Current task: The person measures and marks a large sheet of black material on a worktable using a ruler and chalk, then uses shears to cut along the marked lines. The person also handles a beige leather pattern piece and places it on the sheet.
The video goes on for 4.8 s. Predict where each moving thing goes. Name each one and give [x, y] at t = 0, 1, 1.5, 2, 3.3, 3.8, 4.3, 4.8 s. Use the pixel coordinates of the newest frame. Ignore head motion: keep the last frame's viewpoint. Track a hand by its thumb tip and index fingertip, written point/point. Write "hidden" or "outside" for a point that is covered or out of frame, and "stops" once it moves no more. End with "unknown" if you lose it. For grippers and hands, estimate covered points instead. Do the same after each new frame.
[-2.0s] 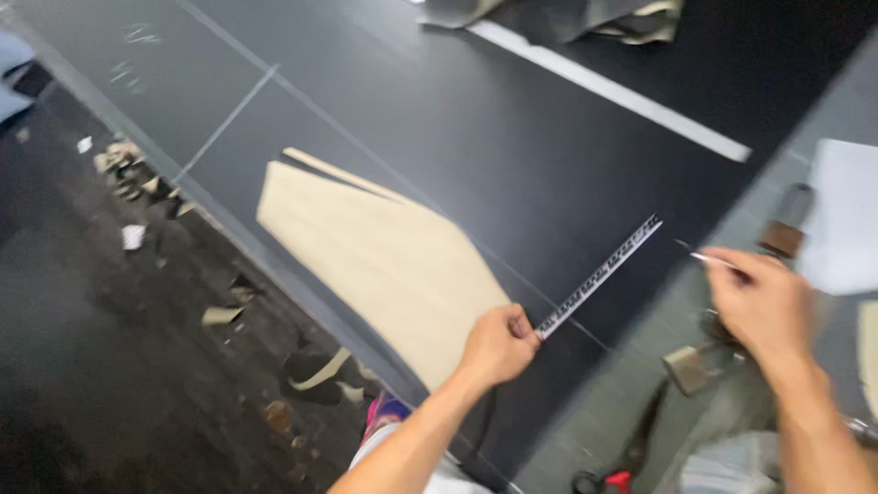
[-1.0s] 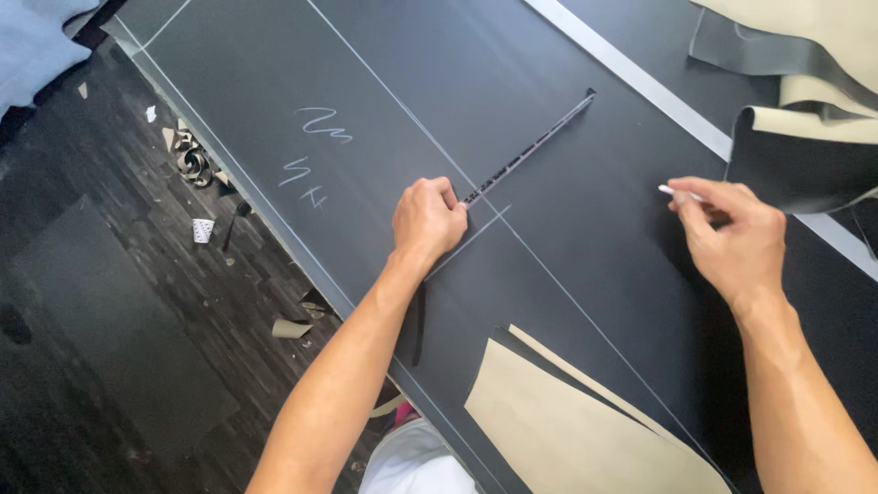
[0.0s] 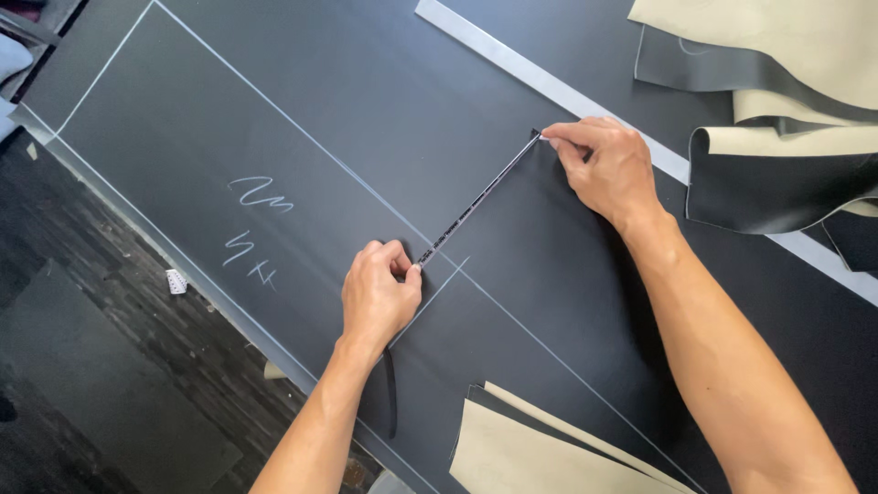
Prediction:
black retractable tape measure: [402, 270] [431, 316] [488, 439] [568, 396] [464, 432] [366, 31] outside outside
white chalk stick: [546, 136] [782, 435] outside outside [511, 441] [846, 444] outside outside
beige leather pattern piece: [556, 460] [556, 460] [576, 471] [575, 473] outside outside stops
left hand: [417, 269]/[404, 277] [451, 308]/[440, 312] [513, 443]/[496, 440] [501, 435]/[493, 429] [482, 446]/[477, 433] [388, 56]/[394, 47] [395, 27]/[399, 21] [401, 22]/[406, 19]
right hand: [555, 142]/[547, 134] [790, 461]/[775, 435] outside outside [500, 460]/[505, 449] [832, 454]/[828, 444] [829, 390]/[861, 389] [838, 396]/[873, 394]

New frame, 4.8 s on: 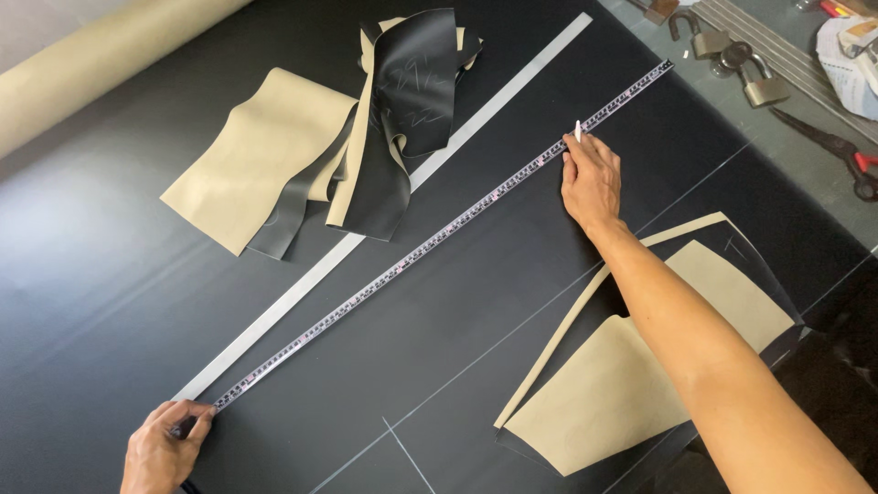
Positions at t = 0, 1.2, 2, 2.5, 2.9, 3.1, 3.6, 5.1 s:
black retractable tape measure: [182, 427] [194, 426] [202, 425] [205, 427] [201, 430] [203, 429] [199, 434] outside
white chalk stick: [578, 130] [527, 205] [526, 216] [343, 351] [338, 352] [338, 351] [359, 323] [574, 252]
left hand: [209, 421]/[208, 415] [217, 418]/[218, 413] [222, 416]/[219, 412] [220, 417]/[215, 420] [216, 421]/[212, 421] [219, 421]/[216, 421] [225, 423]/[227, 419] [258, 478]/[250, 482]
right hand: [566, 157]/[566, 138] [532, 208]/[526, 199] [535, 220]/[531, 213] [358, 354]/[346, 343] [350, 359]/[342, 352] [349, 358]/[341, 350] [387, 330]/[371, 320] [564, 285]/[564, 258]

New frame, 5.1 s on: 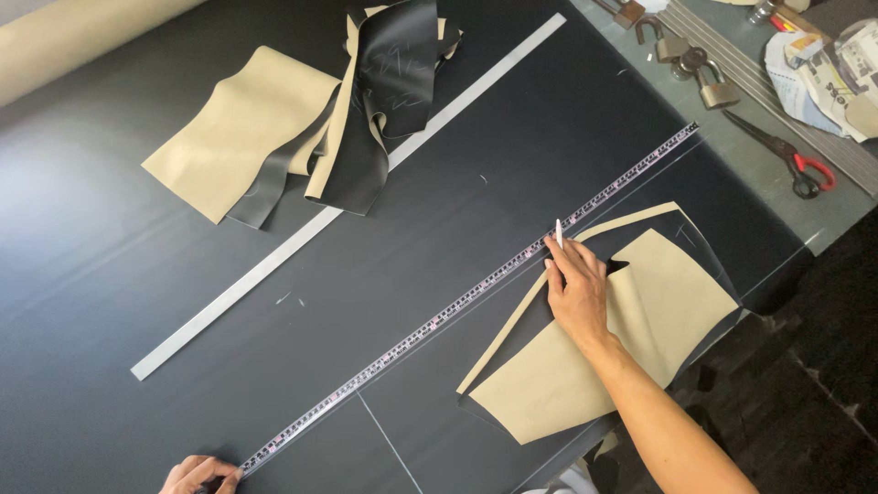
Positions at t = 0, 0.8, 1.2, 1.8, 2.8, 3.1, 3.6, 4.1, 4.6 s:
black retractable tape measure: [215, 483] outside outside outside [252, 478] [249, 478] [232, 492] outside [341, 332]
white chalk stick: [558, 232] [570, 253] [560, 269] [546, 268] [353, 418] [357, 421] [466, 321] [655, 199] [457, 323]
left hand: [242, 463]/[234, 467] [229, 481]/[224, 477] [233, 481]/[227, 479] [232, 487]/[226, 488] outside [233, 493]/outside [250, 485]/[241, 491] [279, 470]/[270, 468] [356, 303]/[321, 281]
right hand: [548, 264]/[548, 238] [573, 263]/[566, 243] [565, 273]/[556, 260] [555, 272]/[549, 262] [365, 421]/[351, 412] [364, 423]/[353, 416] [494, 333]/[470, 323] [677, 202]/[662, 197] [463, 325]/[447, 320]

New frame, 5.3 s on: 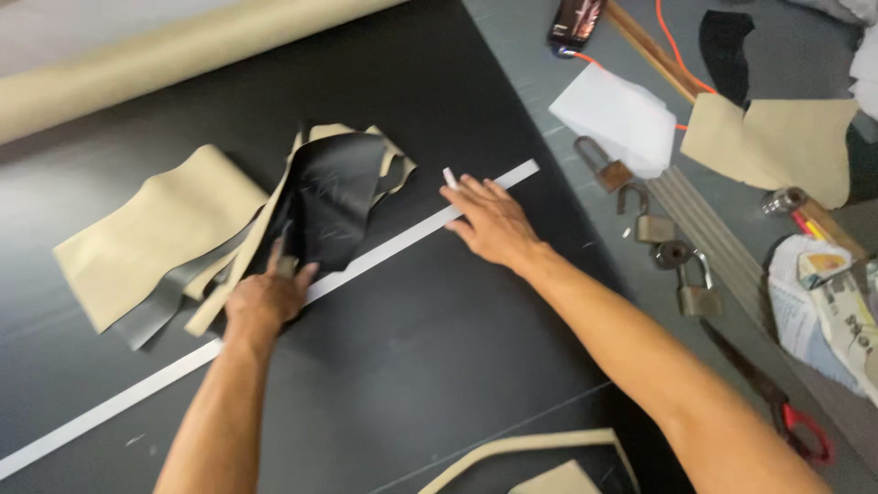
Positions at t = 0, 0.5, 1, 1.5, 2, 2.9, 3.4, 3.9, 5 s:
black retractable tape measure: [284, 274] [217, 253] [235, 302] stops
white chalk stick: [450, 178] [474, 232] [510, 287] [599, 243] [600, 252] [601, 251] hidden hidden [596, 259]
long metal ruler: [318, 290] [322, 317] [324, 336] [321, 347] [316, 339] [351, 369] [389, 361] [379, 364] [376, 367]
pile of beige and black leather scraps: [254, 226] [236, 202] [252, 228] stops
left hand: [316, 270]/[279, 235] [264, 230]/[216, 208] [259, 286]/[213, 272] [237, 388]/[203, 375] [125, 325]/[117, 328] [248, 431]/[186, 440] [259, 427]/[207, 430] [258, 424]/[202, 428] [263, 431]/[194, 447]
right hand: [451, 227]/[448, 192] [480, 263]/[472, 237] [517, 317]/[510, 291] [595, 281]/[594, 255] [597, 284]/[597, 260] [600, 275]/[594, 260] unknown

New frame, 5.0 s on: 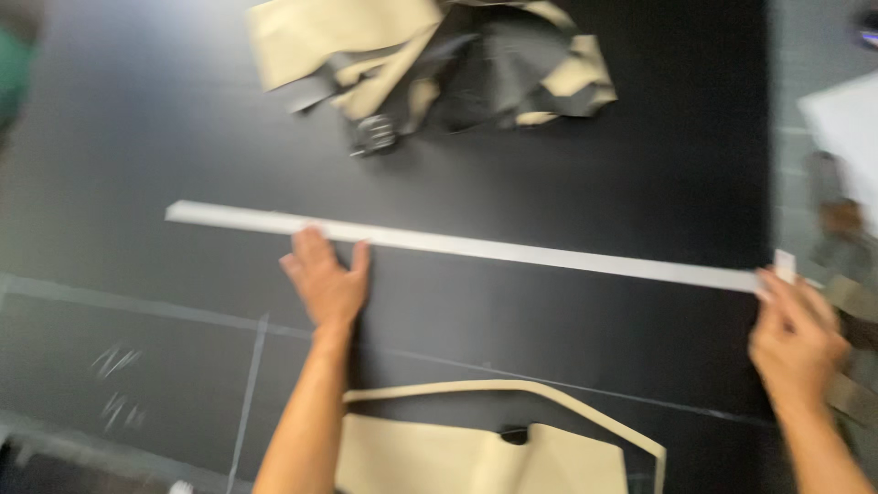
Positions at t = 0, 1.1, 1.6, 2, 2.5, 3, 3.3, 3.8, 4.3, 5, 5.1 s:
white chalk stick: [785, 265] hidden [248, 215] [345, 220] [785, 272] [571, 247] [595, 322] hidden hidden hidden hidden
long metal ruler: [473, 248] [415, 245] [381, 238] [425, 246] [402, 240] [426, 250] [410, 285] [255, 365] [276, 390] [266, 363] [267, 363]
left hand: [363, 247]/[309, 230] [386, 244]/[299, 230] [371, 238]/[296, 217] [379, 244]/[299, 225] [364, 242]/[285, 222] [341, 234]/[279, 223] [308, 250]/[258, 228] [261, 354]/[253, 268] [246, 361]/[266, 276] [237, 338]/[248, 255] [237, 339]/[248, 255]

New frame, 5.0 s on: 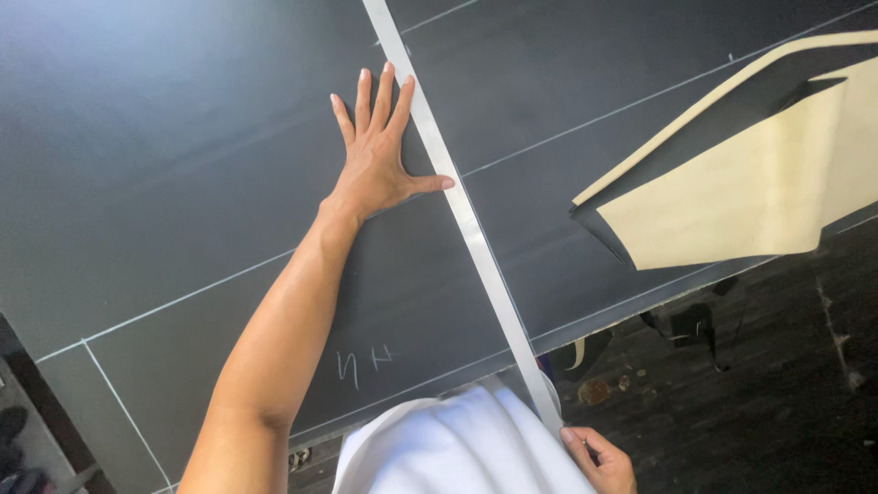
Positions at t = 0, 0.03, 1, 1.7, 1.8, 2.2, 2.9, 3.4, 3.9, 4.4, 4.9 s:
white chalk stick: hidden hidden [558, 274] [402, 62] [412, 78] [600, 363] [822, 425] [830, 328] [731, 344] [722, 332] [727, 335]
long metal ruler: [469, 226] [470, 227] [479, 238] [457, 204] [462, 213] [474, 222] [729, 200] [757, 130] [649, 168] [686, 137] [687, 136]
beige leather pattern piece: [748, 172] [748, 172] [748, 172] [748, 172] [748, 172] [748, 172] [797, 190] [699, 206] [498, 267] stops
left hand: [452, 194]/[408, 79] [452, 195]/[408, 79] [458, 201]/[405, 88] [458, 210]/[403, 101] [458, 210]/[407, 102] [457, 196]/[406, 87] [632, 200]/[609, 162] [565, 247]/[545, 230] [504, 147]/[476, 108] [727, 83]/outside [724, 101]/outside
right hand: [566, 436]/[561, 436] [567, 436]/[561, 435] [567, 296]/[565, 263] [414, 67]/[403, 53] [423, 81]/[413, 71] [613, 383]/[598, 357] [826, 413]/[819, 414] [869, 327]/[851, 335] [745, 319]/[731, 331] [744, 316]/[730, 328] [750, 313]/[735, 325]

